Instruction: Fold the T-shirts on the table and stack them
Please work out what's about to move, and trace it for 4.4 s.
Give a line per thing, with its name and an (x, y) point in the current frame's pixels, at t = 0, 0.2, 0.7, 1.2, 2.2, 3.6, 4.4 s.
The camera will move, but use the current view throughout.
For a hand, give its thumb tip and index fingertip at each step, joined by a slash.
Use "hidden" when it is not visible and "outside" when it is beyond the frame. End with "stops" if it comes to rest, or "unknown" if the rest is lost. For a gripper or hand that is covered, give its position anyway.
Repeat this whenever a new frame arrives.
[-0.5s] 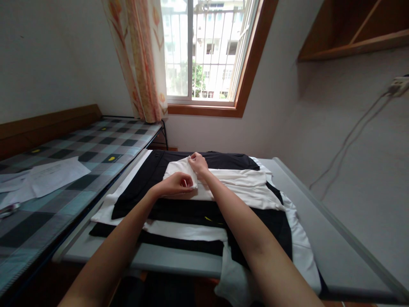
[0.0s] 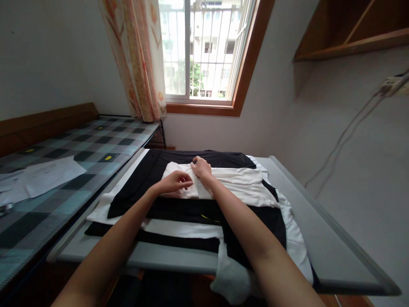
cream-white T-shirt: (219, 183) (218, 184) (214, 184) (215, 184) (209, 183) (192, 178) (193, 180)
left hand: (193, 183)/(190, 185) (182, 170)/(184, 168) (187, 178)/(186, 171) (212, 187)/(212, 183) (257, 184)/(266, 177) (201, 199)/(206, 186) (193, 197)/(194, 199)
right hand: (192, 164)/(193, 161) (186, 164)/(186, 160) (215, 165)/(217, 160) (253, 172)/(254, 172) (252, 161)/(250, 156) (196, 165)/(196, 162) (197, 164)/(197, 165)

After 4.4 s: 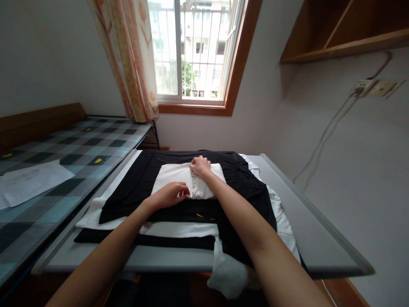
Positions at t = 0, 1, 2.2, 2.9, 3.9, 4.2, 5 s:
cream-white T-shirt: (188, 180) (187, 179) (192, 180) (192, 181) (202, 177) stops
left hand: (188, 197)/(189, 198) (195, 198)/(196, 198) (193, 194)/(200, 186) (172, 172)/(171, 171) (185, 172)/(187, 173) (191, 185)/(189, 173) (191, 191)/(190, 181)
right hand: (191, 164)/(191, 165) (194, 163)/(195, 163) (215, 176)/(220, 180) (215, 175)/(217, 171) (199, 161)/(199, 154) (197, 180)/(196, 173) (221, 193)/(213, 187)

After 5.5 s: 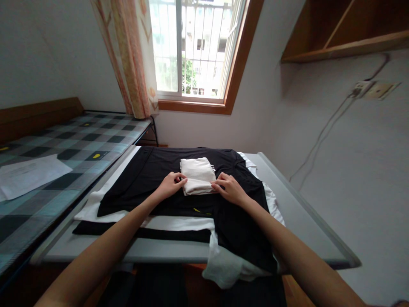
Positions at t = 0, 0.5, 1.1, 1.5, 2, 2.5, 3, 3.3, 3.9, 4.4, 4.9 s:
cream-white T-shirt: (198, 177) (199, 177) (199, 176) (200, 177) (199, 176) (192, 147) (202, 165) stops
left hand: (188, 181)/(186, 181) (191, 180)/(192, 177) (197, 191)/(200, 178) (182, 173)/(181, 169) (190, 170)/(188, 159) (197, 136)/(203, 121) (206, 177)/(210, 173) (195, 175)/(195, 164) (197, 160)/(196, 156) (201, 165)/(198, 158) (197, 165)/(193, 158)
right hand: (212, 185)/(212, 185) (211, 175)/(213, 183) (204, 166)/(198, 164) (216, 162)/(212, 166) (216, 162)/(211, 166) (218, 161)/(214, 163) (218, 162)/(215, 162) (206, 173)/(204, 164) (210, 171)/(205, 166) (203, 160)/(203, 157) (203, 163)/(207, 158)

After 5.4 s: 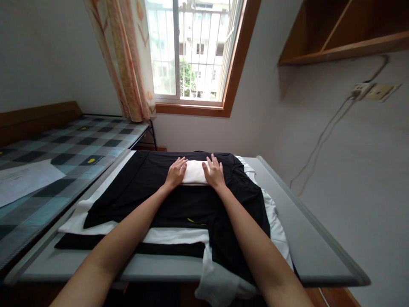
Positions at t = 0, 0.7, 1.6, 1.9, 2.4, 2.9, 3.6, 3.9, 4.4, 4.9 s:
left hand: (186, 165)/(189, 161) (192, 172)/(191, 165) (176, 164)/(178, 160) (173, 163)/(174, 161) (177, 166)/(178, 162) (180, 163)/(181, 159) (197, 175)/(197, 166) stops
right hand: (202, 163)/(206, 158) (197, 170)/(203, 163) (198, 171)/(202, 164) (212, 167)/(214, 164) (219, 169)/(216, 165) (215, 164)/(214, 164) (213, 188)/(220, 183) (215, 189)/(219, 184) (219, 185)/(220, 184) (220, 188)/(219, 187)

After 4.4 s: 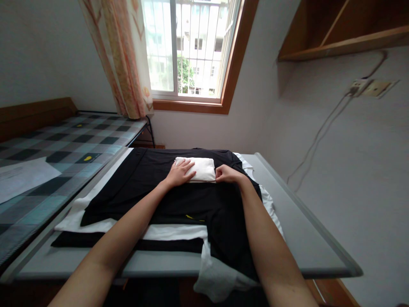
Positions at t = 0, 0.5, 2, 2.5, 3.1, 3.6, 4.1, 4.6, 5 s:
cream-white T-shirt: (196, 170) (197, 170) (196, 169) (196, 164) (197, 159) (193, 174) stops
right hand: (217, 182)/(218, 180) (218, 185)/(217, 183) (219, 158)/(213, 161) (209, 161)/(206, 161) (208, 160)/(207, 157) (209, 156)/(211, 165) (210, 161)/(209, 164) (196, 168)/(197, 163) (197, 168)/(199, 162)

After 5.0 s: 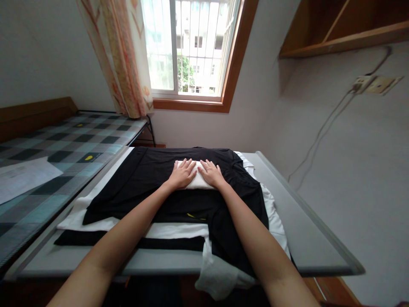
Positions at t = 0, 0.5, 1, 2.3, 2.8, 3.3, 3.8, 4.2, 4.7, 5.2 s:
cream-white T-shirt: (196, 176) (194, 175) (194, 175) (194, 175) (194, 175) (194, 175) (193, 175) (194, 176) (195, 172) (259, 129)
left hand: (196, 171)/(196, 162) (192, 166)/(191, 162) (191, 167)/(190, 162) (191, 167)/(190, 162) (188, 164)/(189, 162) (182, 162)/(183, 164) (183, 164)/(184, 162) (176, 158)/(179, 159) (174, 157)/(177, 158) (179, 161)/(182, 161)
right hand: (198, 167)/(200, 161) (199, 168)/(200, 161) (199, 168)/(200, 162) (199, 168)/(200, 162) (201, 166)/(201, 162) (207, 164)/(208, 161) (205, 165)/(202, 159) (194, 163)/(193, 162) (196, 163)/(200, 161) (257, 141)/(260, 135)

